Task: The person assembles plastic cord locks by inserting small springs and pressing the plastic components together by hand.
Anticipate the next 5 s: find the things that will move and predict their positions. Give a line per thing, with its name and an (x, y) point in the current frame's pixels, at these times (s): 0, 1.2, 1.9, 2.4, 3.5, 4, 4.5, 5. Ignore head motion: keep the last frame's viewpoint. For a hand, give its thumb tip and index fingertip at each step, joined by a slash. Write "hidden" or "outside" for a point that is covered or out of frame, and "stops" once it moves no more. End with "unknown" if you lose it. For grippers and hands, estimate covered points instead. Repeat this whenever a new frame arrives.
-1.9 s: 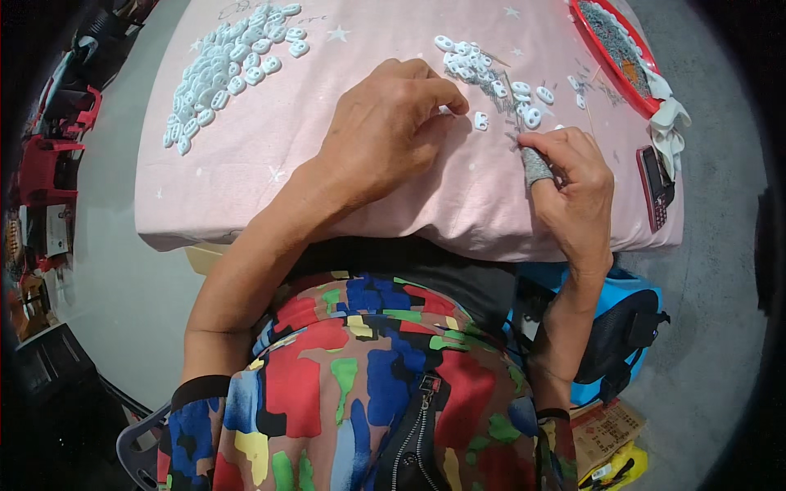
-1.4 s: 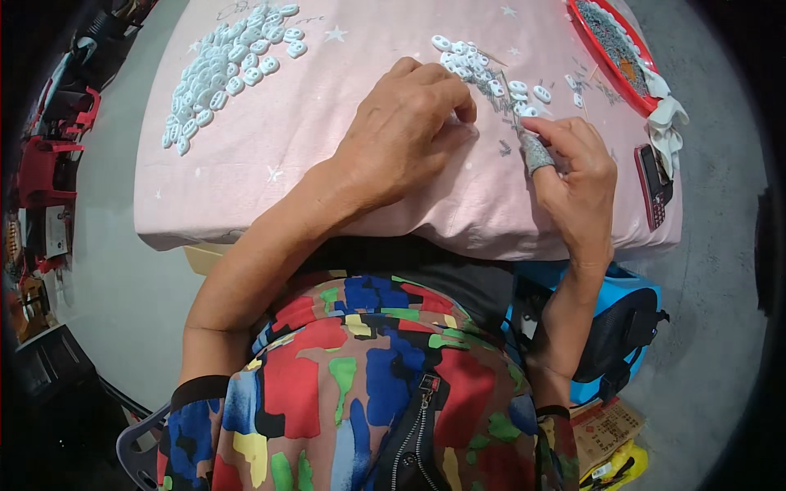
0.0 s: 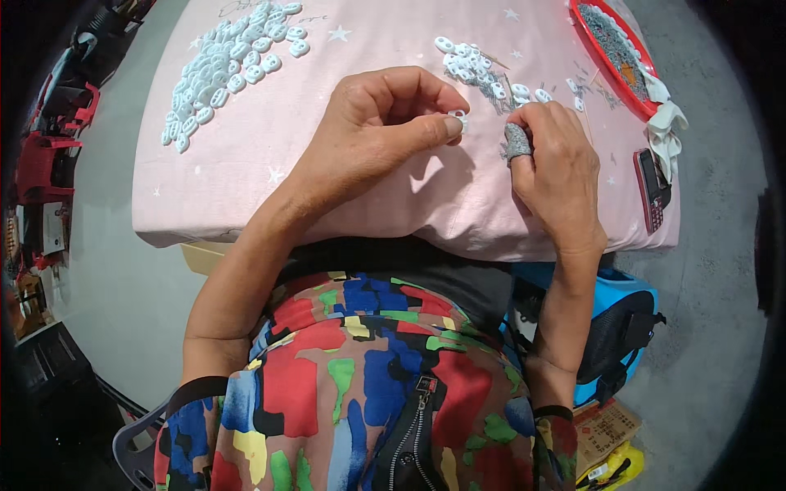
small white cord lock plunger: (458, 119) (459, 145) (453, 146) (457, 127) (458, 133) stops
left hand: (457, 125)/(461, 113) (459, 137)/(457, 136) (460, 130)/(459, 136) (455, 134)/(460, 124) (450, 137)/(461, 126) stops
right hand: (532, 146)/(524, 124) (479, 150)/(482, 132) (476, 148)/(476, 126) (478, 154)/(477, 134) (474, 157)/(476, 141) stops

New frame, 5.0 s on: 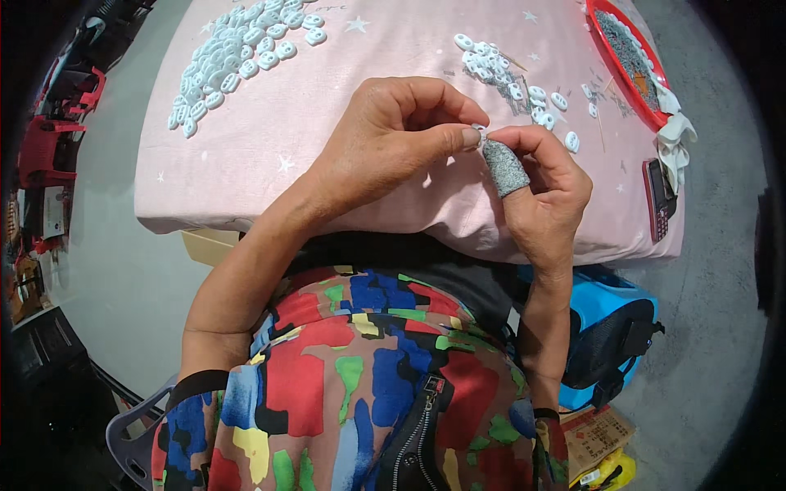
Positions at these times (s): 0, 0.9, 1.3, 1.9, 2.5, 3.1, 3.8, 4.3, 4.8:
small white cord lock plunger: (479, 133) (475, 127) (474, 131) (455, 102) (428, 83) (447, 107) (446, 103) (452, 110) (457, 115)
white oval cord lock shell: hidden hidden hidden hidden (504, 108) (487, 117) (482, 125) stops
tiny metal spring: (484, 139) (482, 134) hidden hidden (441, 87) hidden hidden hidden hidden
left hand: (472, 138)/(479, 127) (472, 133)/(475, 125) (473, 136)/(476, 127) (456, 105)/(458, 101) (424, 90)/(429, 81) (448, 111)/(449, 108) (446, 109)/(449, 101) (451, 115)/(452, 107) (457, 123)/(461, 112)
right hand: (490, 157)/(494, 140) (492, 150)/(494, 134) (486, 154)/(489, 142) (498, 147)/(493, 124) (503, 124)/(504, 103) (492, 130)/(487, 99) (485, 137)/(481, 115) (490, 142)/(489, 114) (489, 137)/(486, 109)

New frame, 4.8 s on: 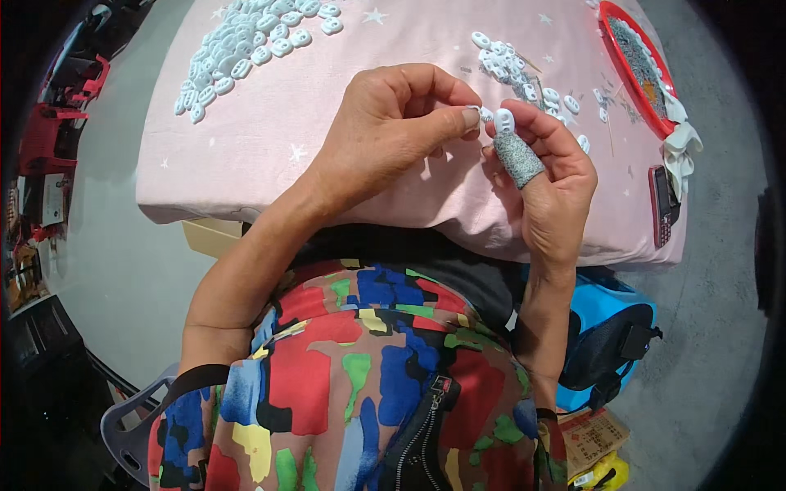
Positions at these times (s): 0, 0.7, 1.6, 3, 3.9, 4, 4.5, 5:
white oval cord lock shell: (504, 122) (497, 121) (489, 122) (498, 119) (491, 128) stops
left hand: (476, 119)/(479, 109) (479, 121)/(479, 112) (475, 119)/(474, 114) (485, 116)/(483, 115) (489, 113)/(484, 130) (489, 113)/(483, 130) (490, 118)/(483, 132) (486, 122)/(479, 137)
right hand: (505, 135)/(503, 108) (498, 136)/(500, 107) (491, 141)/(493, 107) (482, 143)/(502, 104) (491, 153)/(493, 102) (487, 149)/(488, 102) (491, 140)/(489, 119) (493, 150)/(484, 120)

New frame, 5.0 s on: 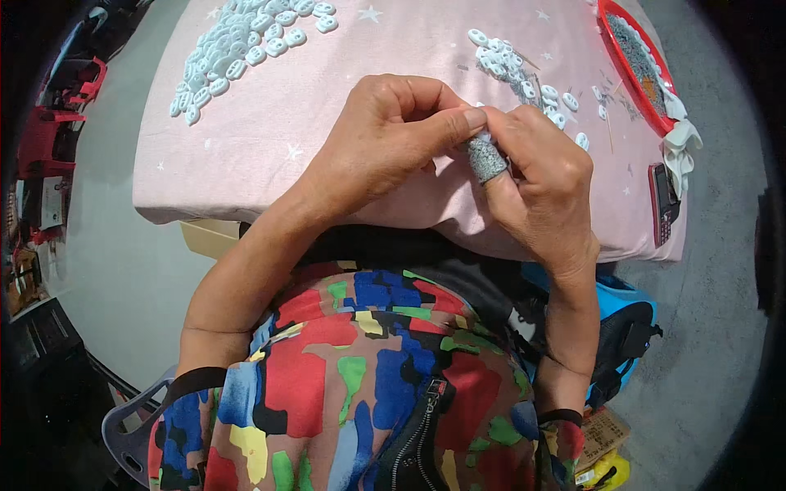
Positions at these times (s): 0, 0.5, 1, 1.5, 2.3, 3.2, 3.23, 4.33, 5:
small white cord lock plunger: hidden hidden (487, 110) (487, 110) hidden hidden hidden (511, 113) (491, 119)
left hand: (483, 120)/(476, 135) (473, 107)/(466, 124) outside outside unknown
right hand: (491, 148)/(481, 118) (483, 149)/(486, 105) (526, 160)/(527, 136) (504, 155)/(492, 110) (525, 122)/(506, 85) (557, 139)/(559, 118) (555, 141)/(558, 121) (527, 140)/(525, 114) (522, 145)/(518, 121)

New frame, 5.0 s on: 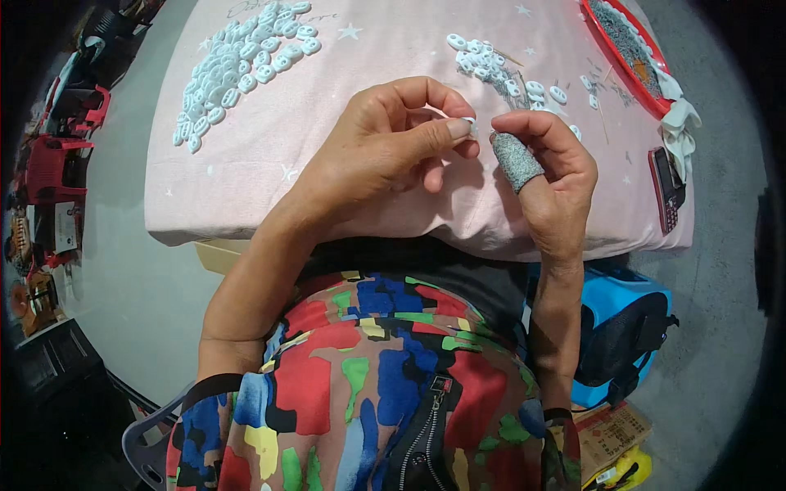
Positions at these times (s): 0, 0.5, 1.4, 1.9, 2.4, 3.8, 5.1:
small white cord lock plunger: (469, 125) (468, 132) (468, 135) (466, 135) (469, 144) (462, 139) (411, 101)
tiny metal spring: hidden (488, 139) (476, 147) (475, 147) hidden hidden (428, 109)
left hand: (467, 128)/(468, 122) (464, 132)/(466, 121) (463, 138)/(466, 122) (464, 139)/(467, 127) (467, 146)/(467, 135) (466, 143)/(465, 137) (407, 103)/(415, 90)
right hand: (507, 147)/(499, 123) (502, 151)/(497, 129) (490, 159)/(490, 135) (490, 159)/(488, 135) (482, 160)/(482, 139) (479, 160)/(480, 147) (473, 155)/(461, 131)

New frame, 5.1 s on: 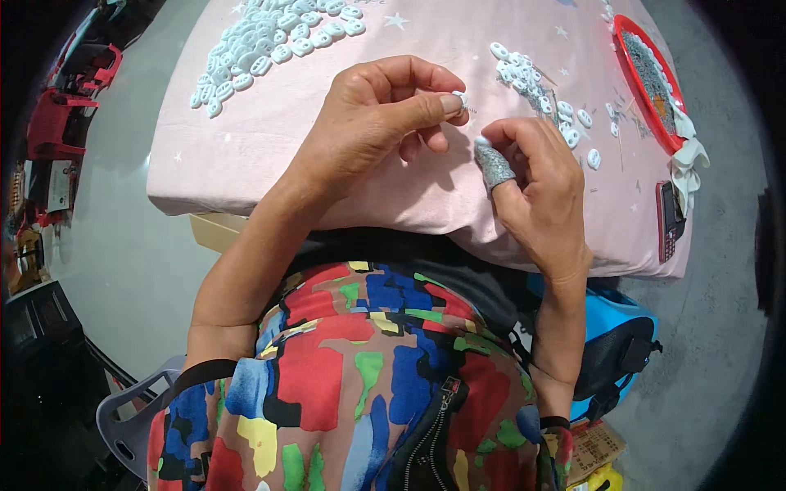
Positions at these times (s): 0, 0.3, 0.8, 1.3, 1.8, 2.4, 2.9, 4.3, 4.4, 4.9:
small white cord lock plunger: (459, 99) (463, 103) (464, 106) (477, 118) (494, 134) (495, 139) (499, 138) hidden hidden hidden
white oval cord lock shell: (481, 144) (490, 146) (505, 151) (517, 148) (519, 150) (511, 150) (509, 147) (504, 148) (500, 148) (508, 142)
tiny metal spring: (472, 110) (474, 115) (476, 117) (488, 128) (502, 144) hidden hidden hidden hidden hidden
left hand: (454, 101)/(460, 90) (457, 105)/(466, 90) (460, 110)/(468, 96) (474, 122)/(479, 109) (491, 138)/(493, 125) (495, 145)/(498, 130) (494, 144)/(498, 133) (491, 146)/(496, 137) (491, 144)/(494, 136) (496, 136)/(496, 131)
right hand: (502, 162)/(497, 137) (524, 177)/(511, 146) (516, 170)/(514, 143) (525, 164)/(528, 133) (519, 165)/(522, 132) (515, 165)/(513, 132) (514, 163)/(511, 131) (512, 163)/(505, 131) (509, 162)/(502, 131) (495, 168)/(511, 119)

